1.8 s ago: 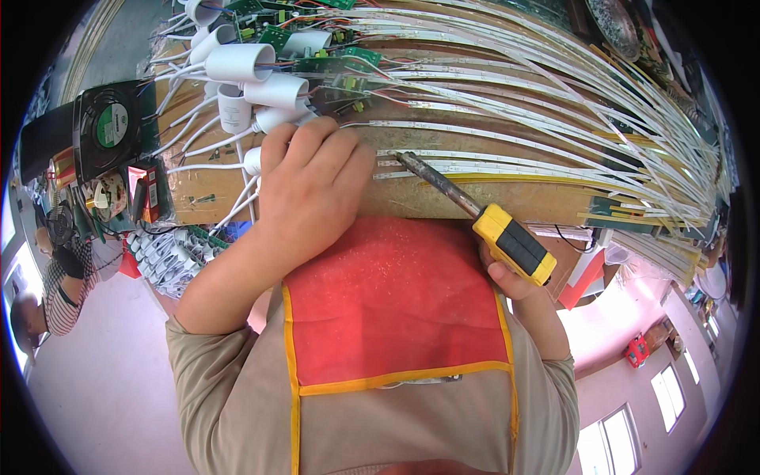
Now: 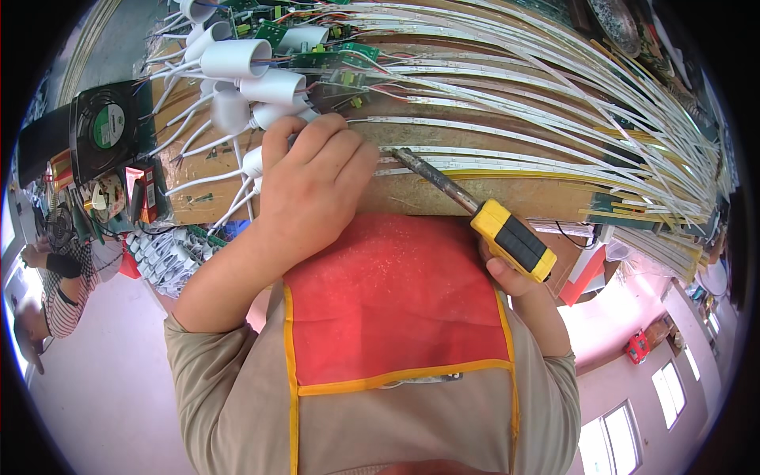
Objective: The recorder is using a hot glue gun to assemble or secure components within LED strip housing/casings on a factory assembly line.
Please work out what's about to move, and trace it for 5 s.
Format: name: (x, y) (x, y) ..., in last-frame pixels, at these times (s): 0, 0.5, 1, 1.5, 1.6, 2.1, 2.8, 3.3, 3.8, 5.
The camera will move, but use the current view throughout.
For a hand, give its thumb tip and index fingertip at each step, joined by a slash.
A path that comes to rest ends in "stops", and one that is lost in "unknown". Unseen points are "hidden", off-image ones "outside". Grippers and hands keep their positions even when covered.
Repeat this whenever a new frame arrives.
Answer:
yellow and black soldering gun: (494, 224) (499, 227) (500, 227) (503, 226) (503, 227) (502, 229) (498, 229) (495, 229) (494, 227) (514, 238)
right hand: (481, 263)/(482, 245) (481, 270)/(486, 248) (483, 265)/(489, 262) (484, 264)/(488, 260) (484, 264)/(488, 260) (483, 267)/(487, 256) (478, 273)/(485, 244) (479, 268)/(479, 233) (479, 267)/(478, 233) (489, 270)/(497, 268)

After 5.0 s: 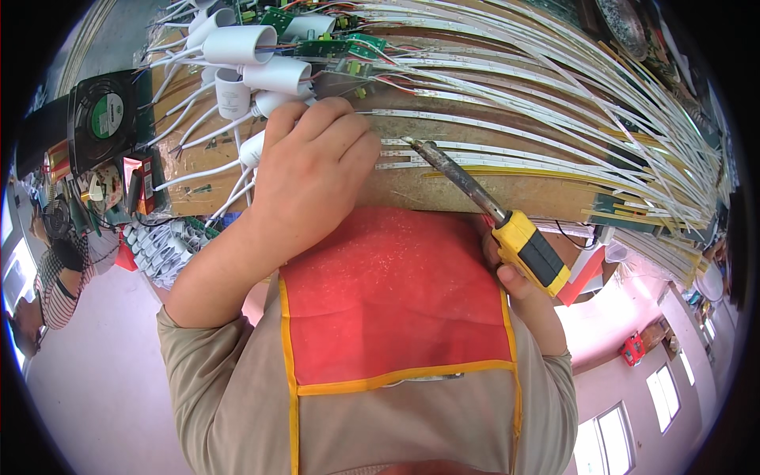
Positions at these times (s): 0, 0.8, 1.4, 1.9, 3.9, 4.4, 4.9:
yellow and black soldering gun: (515, 235) (584, 211) (585, 206) (586, 202) (577, 201) (556, 219) (509, 245)
white lamp socket with wired green circuit board: (253, 148) (253, 152) (252, 152) (264, 147) (268, 131) stops
left hand: (356, 158)/(368, 142) (354, 157)/(369, 143) (352, 158)/(368, 143) (330, 166)/(351, 148) unknown
right hand: (491, 267)/(498, 265) (550, 259)/(546, 186) unknown

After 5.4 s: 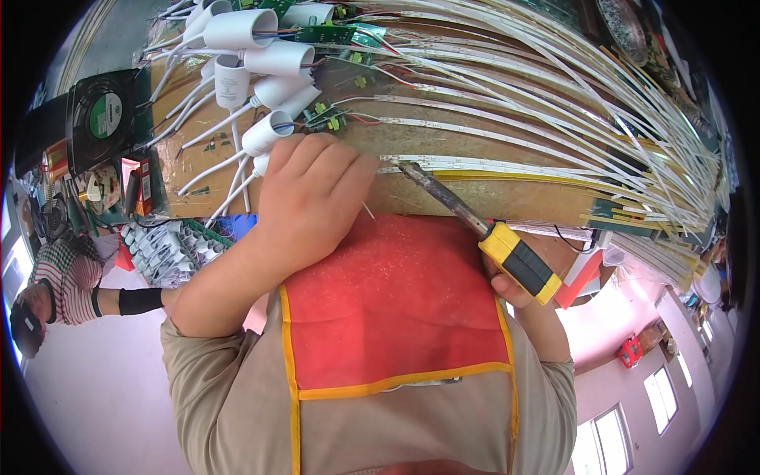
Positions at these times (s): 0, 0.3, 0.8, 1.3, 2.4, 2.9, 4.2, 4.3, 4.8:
yellow and black soldering gun: (502, 246) (497, 239) (495, 236) (494, 235) (502, 236) (500, 235) stops

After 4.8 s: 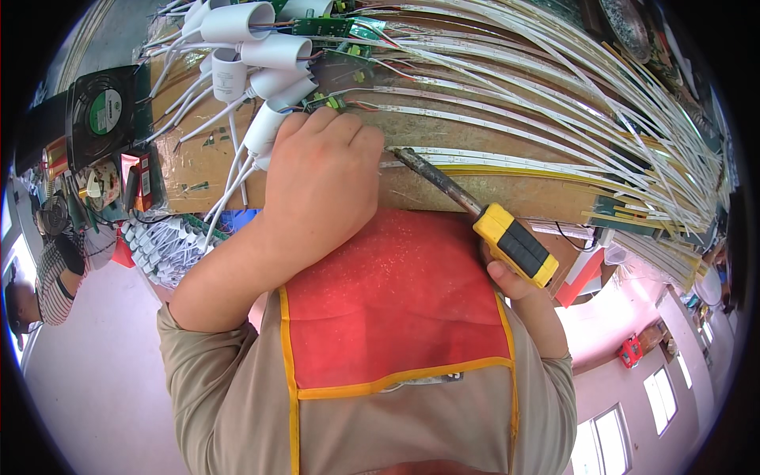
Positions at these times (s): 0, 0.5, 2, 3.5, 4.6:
yellow and black soldering gun: (496, 228) (502, 231) (710, 206) (510, 238) (507, 236)
right hand: (482, 266)/(479, 239) (486, 269)/(479, 248) (680, 173)/(685, 148) (489, 274)/(489, 255) (488, 273)/(487, 246)

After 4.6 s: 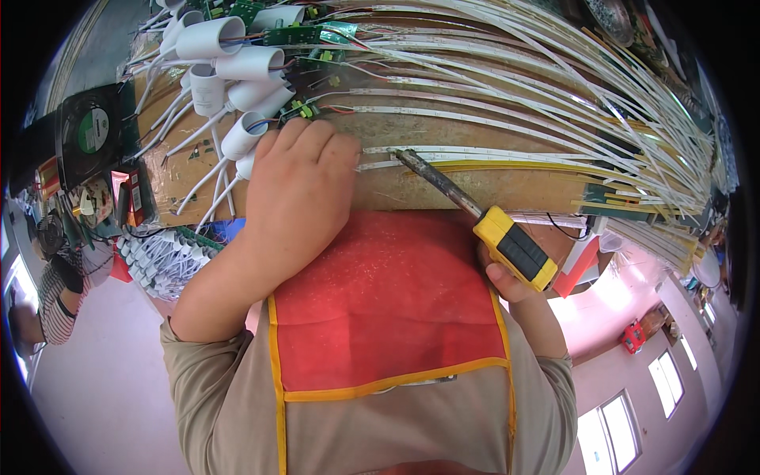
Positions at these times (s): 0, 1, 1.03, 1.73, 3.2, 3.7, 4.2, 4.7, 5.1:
yellow and black soldering gun: (496, 230) (486, 222) (485, 222) (700, 203) (501, 236) stops
right hand: (480, 268)/(477, 241) (473, 263)/(470, 229) (473, 264)/(469, 230) (662, 169)/(660, 136) (481, 280)/(477, 246) (479, 276)/(484, 264) (479, 278)/(477, 255) stops

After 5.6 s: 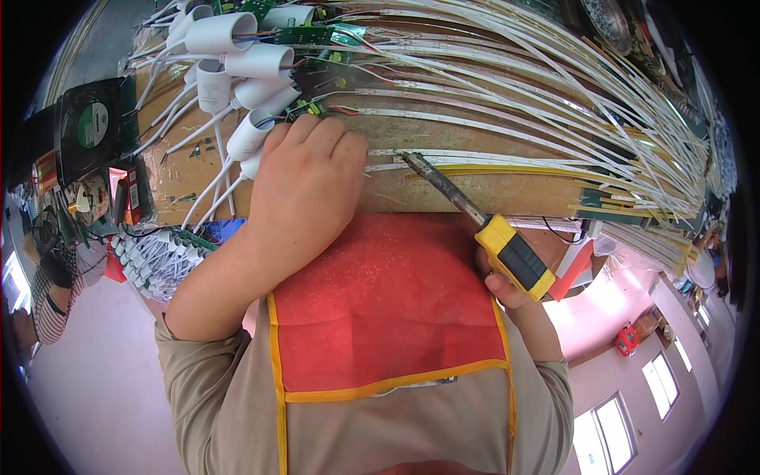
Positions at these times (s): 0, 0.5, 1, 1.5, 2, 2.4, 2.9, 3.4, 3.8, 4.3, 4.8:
yellow and black soldering gun: (498, 239) (496, 238) (494, 238) (494, 237) (492, 237) (486, 232) (487, 234) (488, 236) (487, 234) (490, 236) (616, 197)
left hand: (352, 158)/(353, 151) (351, 168)/(354, 154) (344, 172)/(359, 157) (355, 163)/(360, 156) stops
right hand: (477, 280)/(473, 251) (477, 276)/(474, 249) (475, 277)/(473, 249) (476, 277)/(473, 244) (476, 278)/(469, 248) (470, 275)/(468, 242) (471, 276)/(466, 244) (471, 280)/(466, 243) (470, 278)/(467, 240) (471, 280)/(468, 244) (579, 228)/(581, 177)

